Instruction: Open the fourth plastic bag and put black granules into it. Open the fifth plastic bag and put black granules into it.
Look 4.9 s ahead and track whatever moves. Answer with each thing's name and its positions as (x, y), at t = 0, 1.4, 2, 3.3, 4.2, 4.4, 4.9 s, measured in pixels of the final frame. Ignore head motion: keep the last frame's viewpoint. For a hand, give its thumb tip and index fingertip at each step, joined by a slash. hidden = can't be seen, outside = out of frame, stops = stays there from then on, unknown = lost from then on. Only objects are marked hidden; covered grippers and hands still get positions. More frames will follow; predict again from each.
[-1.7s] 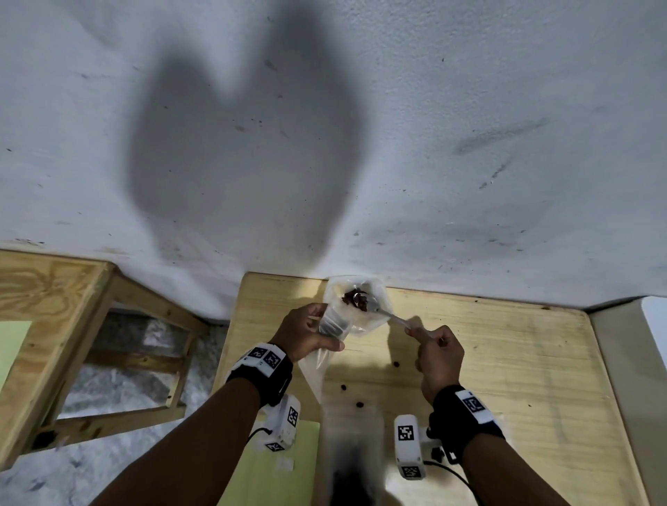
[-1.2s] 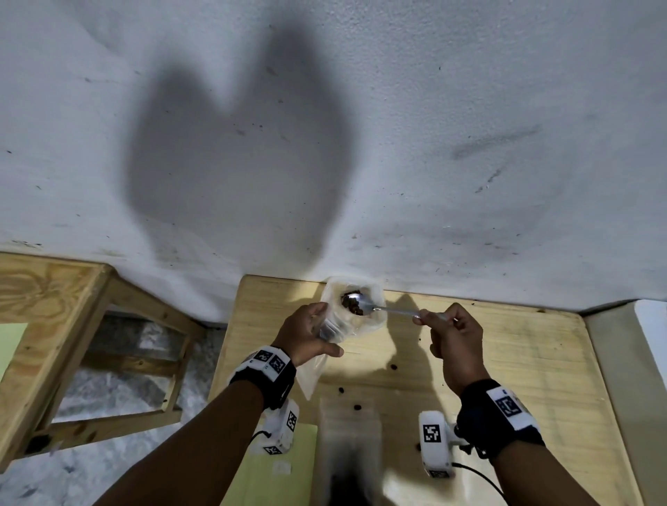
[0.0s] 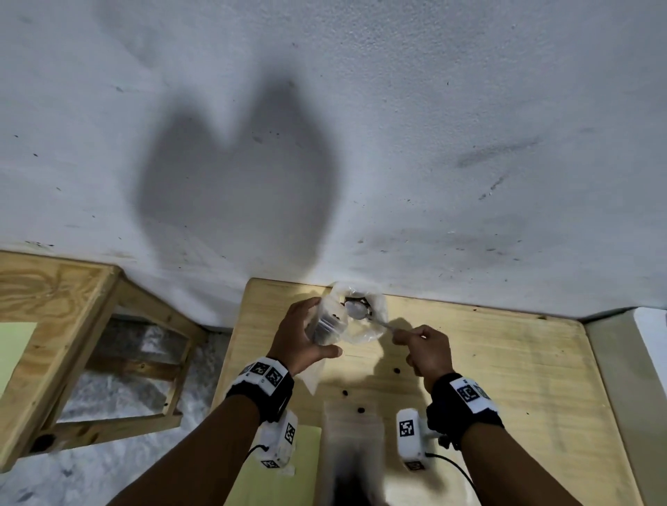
metal spoon: (375, 320) (392, 343) stops
clear zip plastic bag: (322, 342) (363, 329) (366, 325) (347, 498) (362, 488) stops
left hand: (341, 353)/(318, 299) (360, 273)/(359, 282) (347, 268)/(359, 280) (332, 480)/(335, 471) (490, 487)/(489, 492) (483, 483)/(488, 480) (467, 444)/(492, 454)
right hand: (396, 334)/(405, 340) (381, 282)/(387, 285) (393, 274)/(417, 295) (363, 505)/(369, 473) (511, 500)/(522, 476) (507, 495)/(516, 476) (529, 449)/(537, 424)

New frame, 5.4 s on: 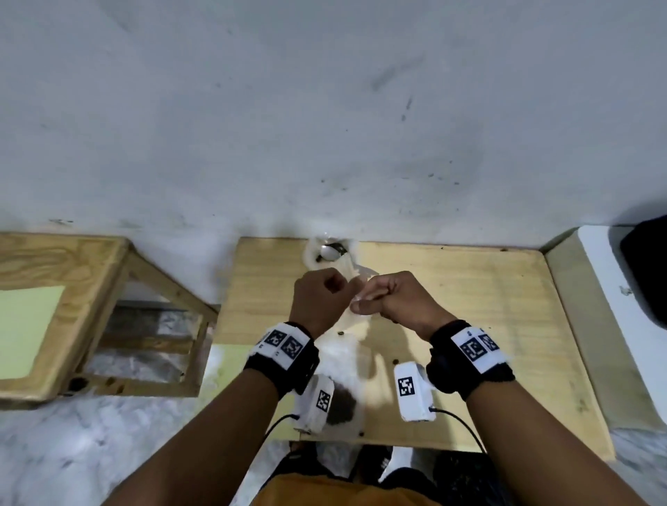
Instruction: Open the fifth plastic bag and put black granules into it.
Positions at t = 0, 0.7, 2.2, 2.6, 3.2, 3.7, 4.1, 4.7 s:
metal spoon: (333, 255) (333, 255) (333, 255) (333, 255) (340, 253) (348, 249) (358, 239) (345, 243)
clear zip plastic bag: (354, 297) (311, 274) (318, 272) (321, 281) (298, 285) (302, 270) (302, 275) (303, 277)
left hand: (363, 278)/(345, 298) (298, 262)/(292, 275) (339, 296)/(324, 240) (335, 311)/(328, 251) (322, 273)/(304, 261) (325, 260)/(316, 255) (324, 261)/(308, 246) (324, 269)/(309, 253)
right hand: (356, 307)/(360, 302) (319, 263)/(325, 269) (314, 268)/(320, 268) (335, 275)/(322, 271) (365, 263)/(372, 257) (362, 257)/(366, 261) (370, 243)/(376, 247) (354, 250)/(361, 252)

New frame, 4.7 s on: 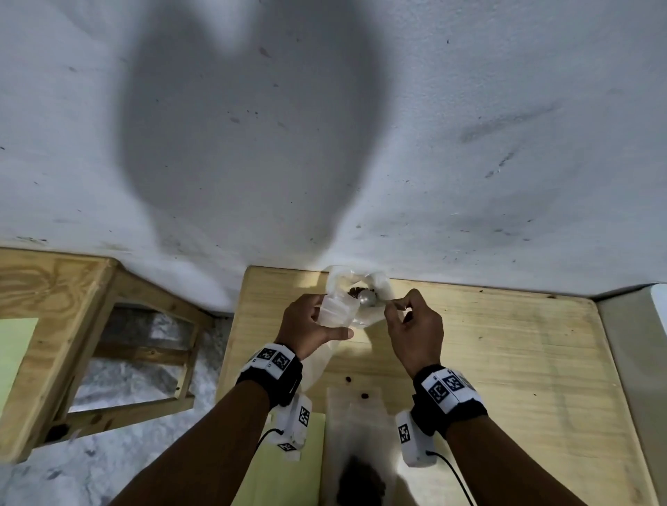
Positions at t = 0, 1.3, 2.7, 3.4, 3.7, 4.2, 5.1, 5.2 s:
metal spoon: (381, 302) (374, 301) (385, 300) (392, 299) (392, 293) (377, 299) (390, 301) (392, 299)
right hand: (389, 305)/(399, 312) (381, 308)/(398, 324) (411, 299)/(431, 309) (405, 300)/(418, 310) (404, 297)/(415, 306) (385, 304)/(396, 313) (396, 307)/(405, 318) (397, 306)/(407, 318)

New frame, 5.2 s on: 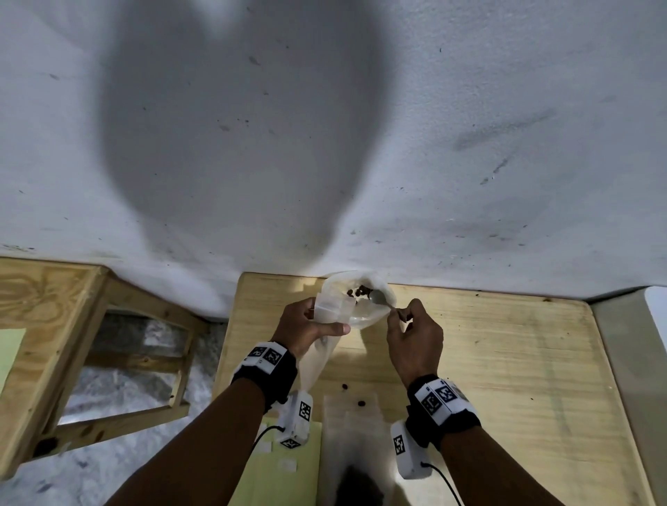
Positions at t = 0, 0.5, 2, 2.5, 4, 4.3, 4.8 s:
metal spoon: (388, 305) (383, 302) (379, 310) (382, 317) (376, 309) (374, 312) (381, 308)
left hand: (348, 331)/(337, 308) (347, 331)/(337, 310) (339, 330)/(327, 307) (337, 319)/(328, 303) (347, 335)/(343, 326) (348, 346)/(347, 333) (340, 333)/(337, 321)
right hand: (393, 312)/(403, 324) (394, 313)/(406, 330) (397, 311)/(413, 318) (405, 311)/(408, 320) (391, 314)/(406, 329) (385, 321)/(400, 330) (401, 322)/(419, 333)

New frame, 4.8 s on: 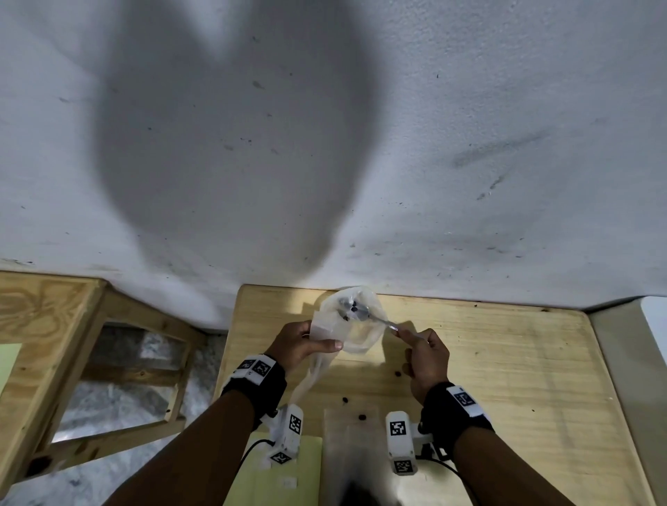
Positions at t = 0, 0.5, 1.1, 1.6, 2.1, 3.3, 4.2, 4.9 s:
metal spoon: (380, 320) (390, 326) (396, 321) (370, 315) (376, 320) (374, 322) (380, 314) (367, 319)
left hand: (340, 346)/(337, 333) (338, 339)/(329, 324) (345, 352)/(330, 329) (351, 358)/(334, 328) (344, 350)/(335, 331) (334, 346)/(322, 320) (336, 338)/(323, 319) (342, 343)/(326, 319)
right hand: (400, 334)/(419, 345) (416, 335)/(435, 346) (424, 330)/(440, 345) (387, 311)/(412, 318) (385, 323)/(405, 332) (383, 327)/(399, 338) (390, 317)/(402, 325) (371, 328)/(371, 329)

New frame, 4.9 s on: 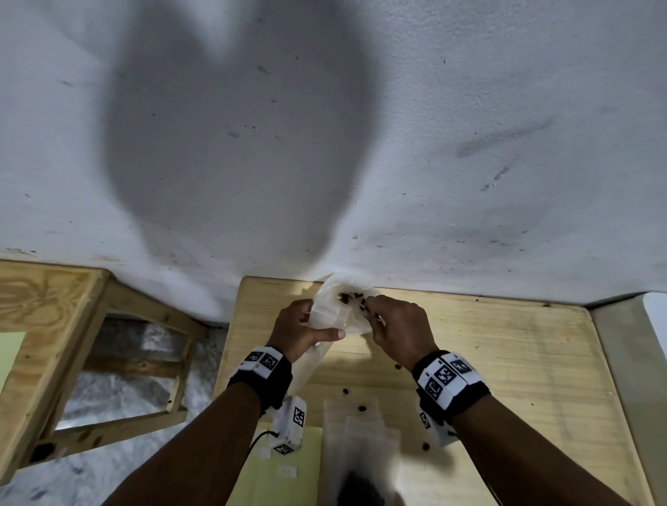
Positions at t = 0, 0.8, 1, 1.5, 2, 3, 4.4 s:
metal spoon: (368, 311) (373, 303) (377, 300) (373, 309) (372, 310) (365, 304) (381, 316)
right hand: (372, 320)/(372, 321) (392, 314)/(392, 315) (389, 312)/(396, 315) (380, 316)/(391, 322) (380, 316)/(387, 322) (372, 311)/(382, 317) (397, 317)/(405, 326)

